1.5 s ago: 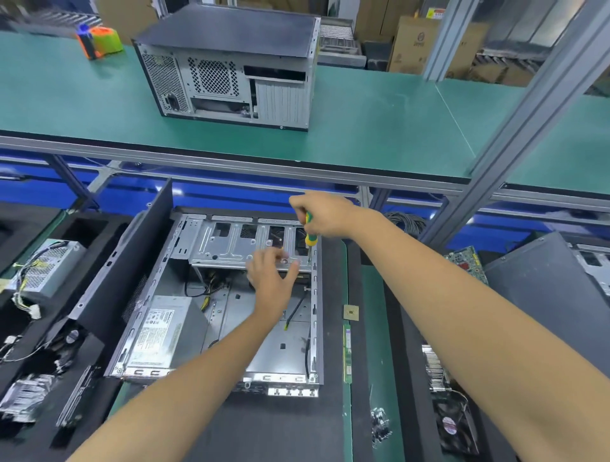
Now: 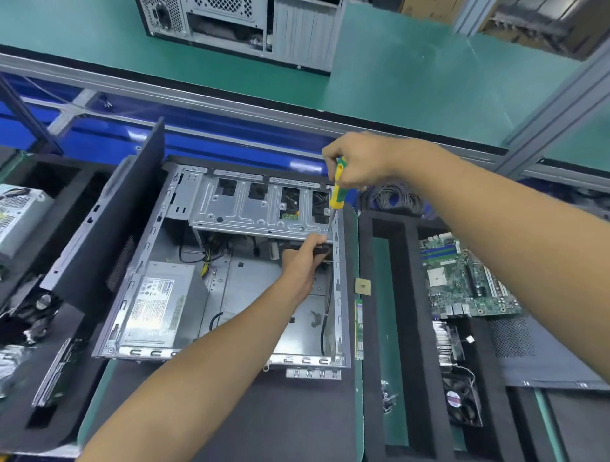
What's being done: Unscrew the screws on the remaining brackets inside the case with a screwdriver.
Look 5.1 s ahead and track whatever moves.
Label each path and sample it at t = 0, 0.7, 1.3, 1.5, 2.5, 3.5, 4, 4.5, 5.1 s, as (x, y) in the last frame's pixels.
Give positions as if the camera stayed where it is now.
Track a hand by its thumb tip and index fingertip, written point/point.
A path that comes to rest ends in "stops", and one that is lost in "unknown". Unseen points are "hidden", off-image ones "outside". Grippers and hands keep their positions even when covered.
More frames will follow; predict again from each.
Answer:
right hand: (345, 180)/(339, 182) (341, 186)/(339, 188) (335, 181)/(346, 178) (346, 186)/(340, 183) (337, 184)/(338, 182) (341, 173)/(345, 174) (323, 166)/(340, 166) (353, 188)/(329, 178) (355, 185)/(336, 182)

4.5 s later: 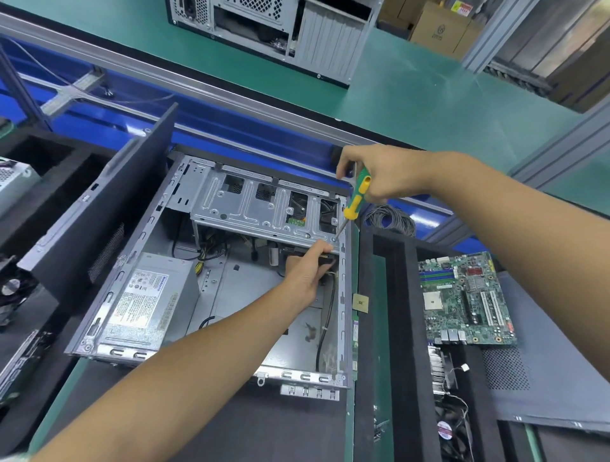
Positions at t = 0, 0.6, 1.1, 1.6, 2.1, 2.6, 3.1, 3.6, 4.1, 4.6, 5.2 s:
green and yellow screwdriver: (354, 207) (356, 206) (355, 208) (348, 209) (353, 205) (351, 206) (354, 209) (349, 209) (343, 207) (353, 206) (369, 202)
right hand: (370, 198)/(346, 184) (372, 195)/(353, 189) (359, 183)/(351, 176) (354, 201)/(347, 197) (370, 192)/(352, 196) (369, 190)/(353, 198) (354, 177)/(366, 182) (342, 189)/(353, 187) (360, 206)/(342, 206) (376, 193)/(355, 201) (378, 194)/(373, 192)

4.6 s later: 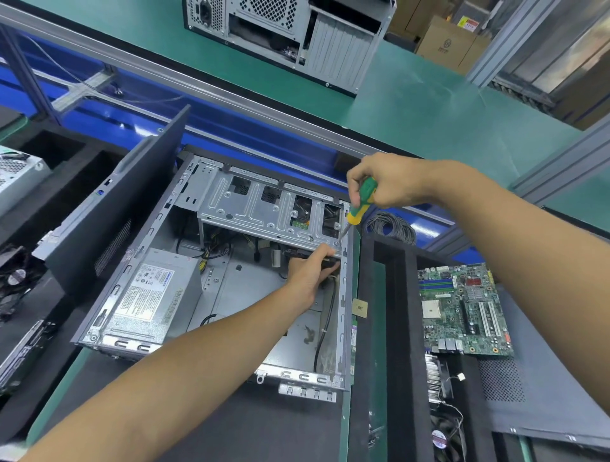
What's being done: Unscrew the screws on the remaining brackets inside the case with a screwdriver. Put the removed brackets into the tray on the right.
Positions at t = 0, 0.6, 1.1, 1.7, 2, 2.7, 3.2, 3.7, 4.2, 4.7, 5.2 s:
green and yellow screwdriver: (357, 211) (370, 207) (375, 200) (382, 230) (422, 255) (441, 393) (429, 399) (362, 334) (340, 346) stops
hard disk drive: hidden hidden hidden hidden hidden hidden hidden hidden (314, 260) (301, 260) (284, 278)
left hand: (333, 252)/(330, 256) (335, 250)/(331, 258) (341, 248)/(308, 257) (339, 269)/(336, 258) (350, 274)/(349, 274) (391, 438)/(394, 434) (380, 434)/(385, 421) (389, 399)/(376, 388) (297, 254)/(286, 263) (303, 259)/(301, 258) (292, 280)/(291, 282)
right hand: (379, 199)/(359, 206) (381, 200)/(377, 199) (391, 192)/(387, 191) (402, 218)/(401, 217) (451, 258)/(447, 239) (449, 426)/(454, 430) (437, 423)/(439, 431) (367, 352)/(359, 357) (360, 307)/(356, 289) (312, 274)/(318, 239) (292, 310)/(279, 264)

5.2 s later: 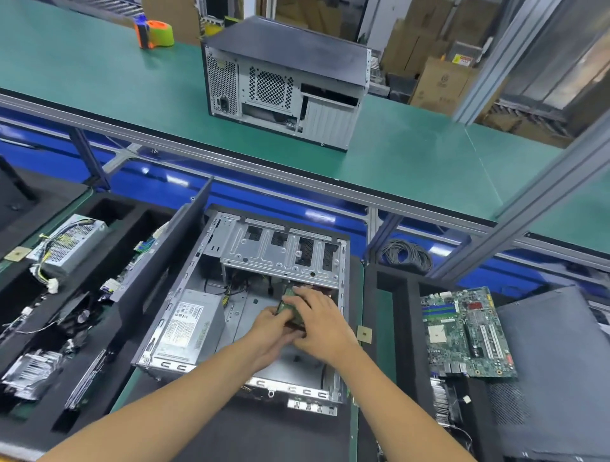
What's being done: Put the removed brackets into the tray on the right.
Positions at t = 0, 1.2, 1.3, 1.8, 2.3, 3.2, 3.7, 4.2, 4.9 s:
hard disk drive: (292, 310) (507, 405) (530, 424) (550, 461) outside outside outside outside outside
dark gray case side panel: (558, 376) (558, 376) (558, 376) (558, 376) (553, 365) (526, 351) stops
left hand: (298, 311)/(297, 313) (476, 419)/(467, 405) (497, 440)/(490, 426) outside/(536, 431) outside/(552, 445) outside outside/(550, 461) outside/(511, 440) (418, 386)/(425, 358)
right hand: (298, 337)/(286, 297) (541, 422)/(542, 409) (565, 440)/(567, 429) outside outside (576, 453)/(570, 460) outside outside (425, 378)/(434, 372)

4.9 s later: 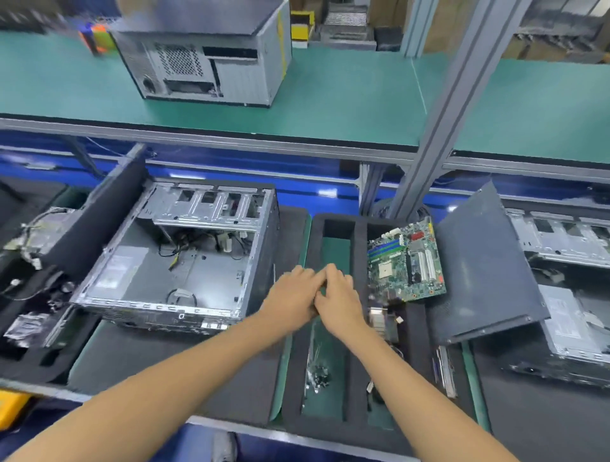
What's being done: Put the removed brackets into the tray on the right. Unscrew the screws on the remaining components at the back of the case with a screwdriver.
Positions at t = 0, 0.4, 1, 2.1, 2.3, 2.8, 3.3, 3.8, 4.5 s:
green and yellow screwdriver: (275, 304) (275, 304) hidden hidden hidden (207, 223) (122, 259) (59, 321) (110, 341)
left hand: (315, 301)/(324, 277) (198, 278)/(193, 261) (161, 269)/(167, 266) (156, 261)/(154, 267) (156, 260)/(153, 266) (149, 234)/(164, 250) (111, 227)/(127, 225) (56, 307)/(70, 298) (110, 335)/(117, 316)
right hand: (320, 293)/(324, 285) (228, 263)/(232, 249) (238, 262)/(238, 255) (281, 321)/(284, 303) (283, 296)/(284, 301) (212, 237)/(216, 236) (133, 274)/(152, 260) (115, 296)/(120, 263) (124, 292)/(121, 263)

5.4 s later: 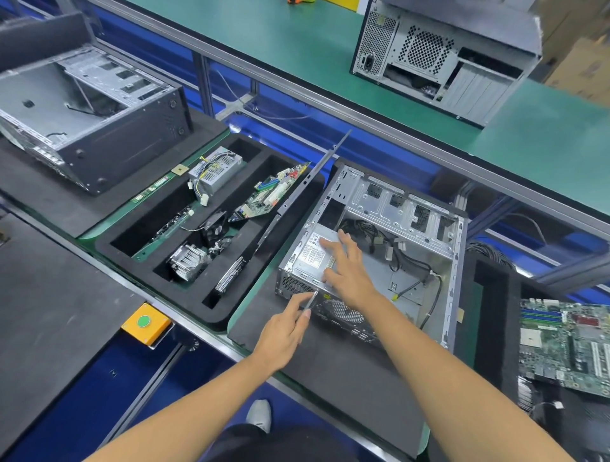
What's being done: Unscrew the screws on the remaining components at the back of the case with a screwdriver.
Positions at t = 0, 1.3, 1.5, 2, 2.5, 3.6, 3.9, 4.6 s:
green and yellow screwdriver: (306, 310) (292, 347) (296, 331) (286, 352) (302, 356) (294, 350) (292, 352) (290, 344)
left hand: (309, 310)/(316, 296) (314, 328)/(311, 317) (308, 323)/(310, 313) (312, 332)/(297, 331) (311, 325)/(318, 341) (311, 325)/(297, 335) (308, 326)/(300, 342) (308, 330)/(286, 336)

